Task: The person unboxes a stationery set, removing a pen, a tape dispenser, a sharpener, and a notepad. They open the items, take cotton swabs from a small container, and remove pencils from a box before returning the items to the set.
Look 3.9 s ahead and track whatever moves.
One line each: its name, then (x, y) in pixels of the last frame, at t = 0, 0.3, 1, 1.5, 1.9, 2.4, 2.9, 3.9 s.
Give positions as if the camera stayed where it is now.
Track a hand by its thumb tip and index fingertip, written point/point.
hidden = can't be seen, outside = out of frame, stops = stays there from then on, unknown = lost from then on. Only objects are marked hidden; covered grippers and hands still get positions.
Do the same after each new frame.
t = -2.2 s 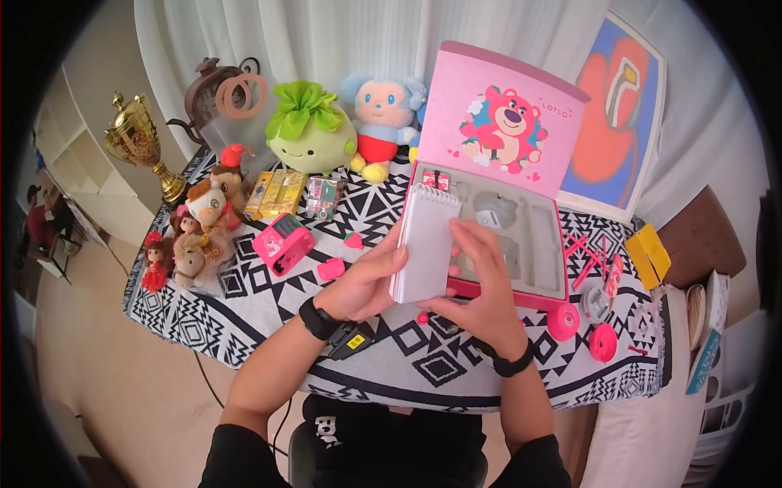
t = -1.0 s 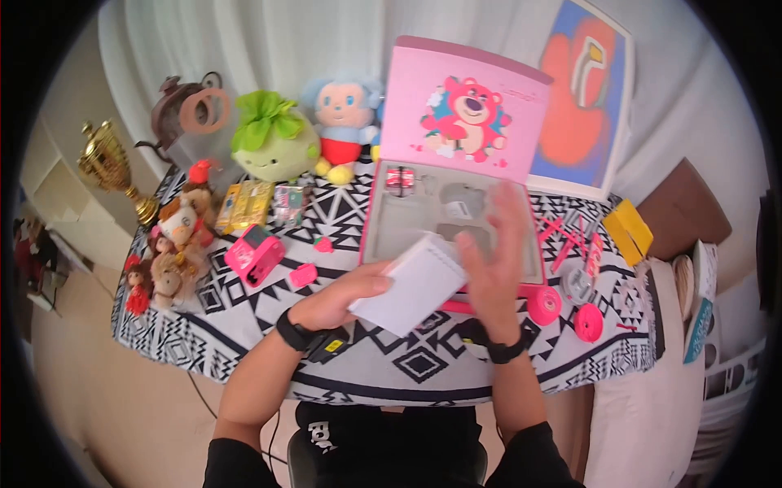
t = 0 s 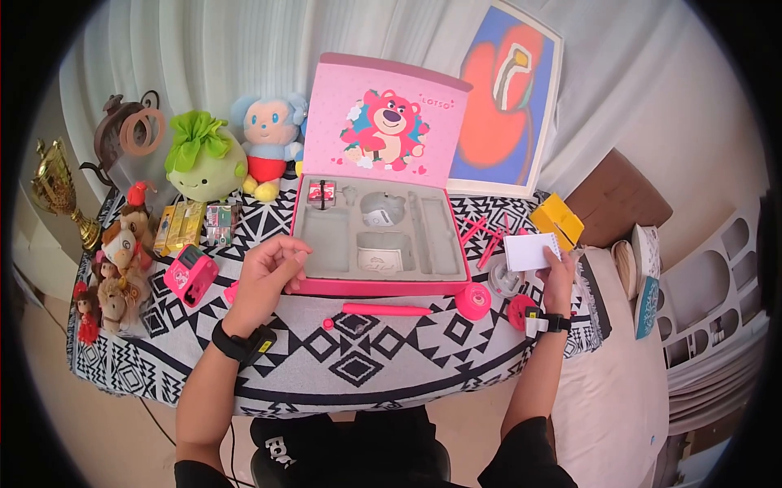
small clear container with pink label: (321, 193) (321, 193) (321, 193) (328, 192) (328, 191) (328, 194) (343, 216) (386, 276)
black elastic band: (323, 194) (323, 194) (323, 194) hidden hidden hidden hidden (383, 275)
left hand: (302, 255)/(308, 253) (297, 251)/(302, 250) (278, 247)/(276, 235) (325, 204)/(328, 173) (321, 205)/(329, 185) (321, 208)/(330, 186) (315, 205)/(329, 191) (267, 265)/(272, 245)
right hand: (548, 247)/(545, 244) (548, 256)/(550, 258) (423, 241)/(429, 226) (422, 248)/(425, 235) (424, 247)/(427, 236) (421, 248)/(425, 237) (421, 248)/(425, 237) (385, 285)/(380, 263)

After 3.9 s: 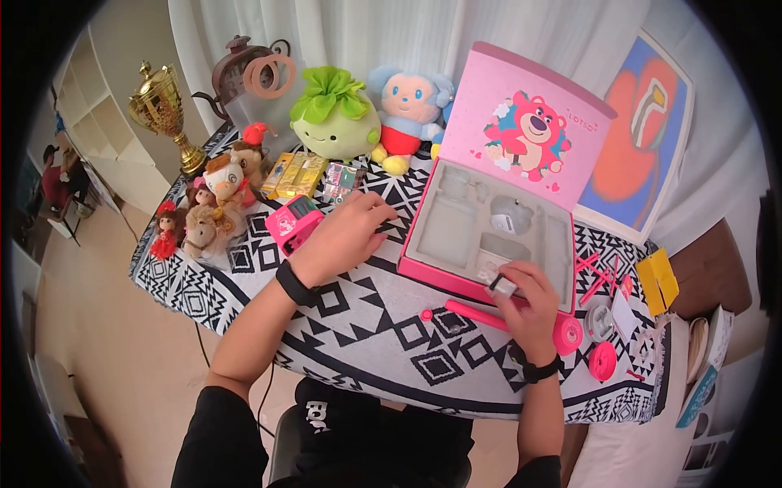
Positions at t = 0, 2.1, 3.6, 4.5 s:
left hand: (384, 239)/(395, 221) (337, 258)/(342, 251) (331, 266)/(335, 242) (336, 260)/(332, 238)

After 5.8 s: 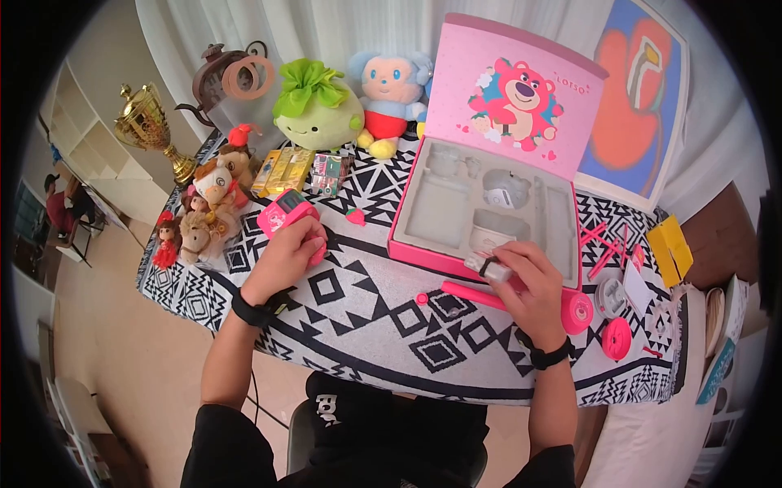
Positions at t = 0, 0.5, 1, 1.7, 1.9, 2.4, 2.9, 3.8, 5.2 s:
small clear container with pink label: (490, 267) (488, 269) (365, 299) (364, 306) stops
black elastic band: (485, 265) (483, 268) (360, 300) (360, 309) stops
right hand: (500, 281)/(499, 254) (499, 281)/(497, 254) (386, 317)/(373, 297) (338, 257)/(343, 247) (340, 249)/(347, 246) (344, 248)/(347, 248) (340, 247)/(343, 246) stops

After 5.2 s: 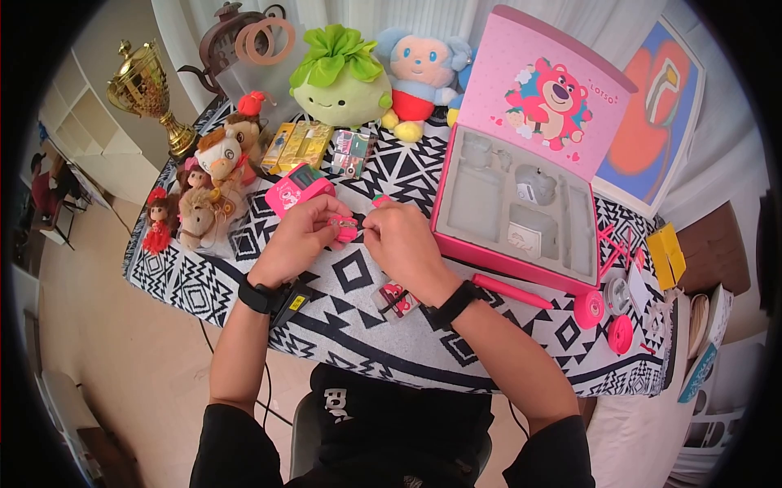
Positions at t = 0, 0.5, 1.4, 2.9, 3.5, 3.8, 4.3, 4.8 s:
black elastic band: (395, 301) (395, 301) (395, 301) (385, 299) (392, 301) (390, 301) (391, 305) (410, 296)
small flat pink cartoon stationery piece: (345, 228) (345, 231) (345, 230) (311, 230) (316, 236) stops
left hand: (340, 231)/(351, 215) (338, 232)/(349, 218) (347, 239)/(350, 220) (309, 237)/(314, 223) (292, 213)/(291, 184) (293, 207)/(299, 180) (375, 223)/(386, 193) (384, 255)/(399, 217)
right hand: (371, 231)/(371, 231) (371, 232)/(371, 229) (369, 239)/(370, 236) (391, 297)/(392, 278) (406, 317)/(406, 291) (400, 320)/(400, 288) (400, 323)/(405, 289) (414, 318)/(423, 282)

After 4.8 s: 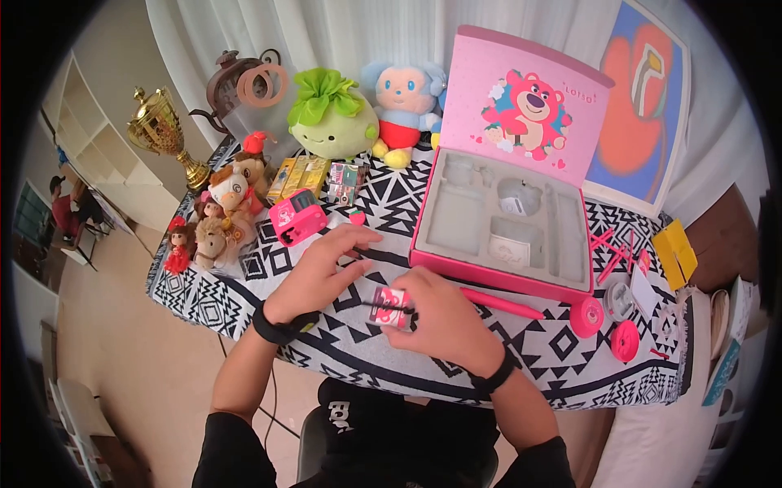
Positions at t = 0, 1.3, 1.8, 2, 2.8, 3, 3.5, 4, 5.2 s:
small clear container with pink label: (391, 307) (402, 239) (412, 279) (391, 258) (366, 215) (367, 216) (370, 219) (373, 223) (366, 187)
black elastic band: (389, 307) (404, 239) (439, 244) (424, 226) (446, 256) (443, 255) (443, 256) hidden hidden
bunch of short white sticks: hidden (403, 256) (406, 296) (385, 273) (386, 254) stops
left hand: (366, 271)/(378, 237) (395, 233)/(416, 215) (403, 276)/(428, 253) (381, 239)/(414, 225) (359, 239)/(361, 185) (371, 241)/(381, 207) (365, 239)/(371, 207) (367, 246)/(379, 204) (363, 199)/(370, 186)
right hand: (392, 327)/(399, 294) (410, 275)/(413, 255) (459, 248)/(460, 238) (447, 253)/(450, 234) (437, 263)/(438, 247) (436, 263)/(438, 249) (437, 264)/(438, 250) (437, 265)/(438, 253) (427, 277)/(430, 266)

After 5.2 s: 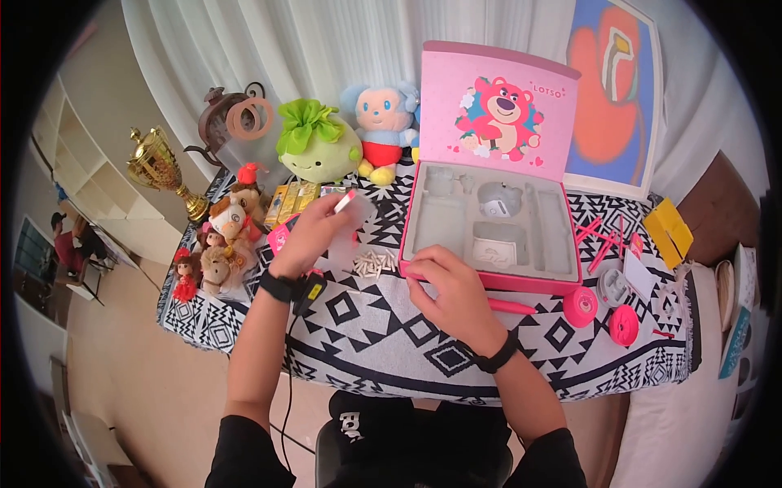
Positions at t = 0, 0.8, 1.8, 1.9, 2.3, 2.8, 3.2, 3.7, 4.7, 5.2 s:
small clear container with pink label: (352, 206) (388, 202) stops
boxy pink pencil sharpener: (283, 237) (283, 237) (283, 237) (283, 237) (283, 237) (283, 237) (283, 237) (283, 237) (283, 237) (301, 237)
strawberry-shaped eraser: (356, 238) (356, 238) (356, 238) (356, 238) (356, 238) (354, 248) (353, 257) (387, 305) stops
left hand: (350, 218)/(356, 205) (357, 211)/(353, 194) (339, 269)/(344, 253) (337, 269)/(343, 256) (327, 273)/(333, 260) (351, 244)/(357, 231) (356, 269)/(355, 252) (376, 324)/(383, 295) (338, 291)/(334, 275) (308, 255)/(297, 216)
right hand: (413, 283)/(415, 273) (436, 264)/(438, 255) (451, 251)/(452, 243) (451, 252)/(451, 244) (451, 253)/(452, 245) (462, 247)/(462, 238) (454, 250)/(456, 243) (452, 254)/(453, 246) stops

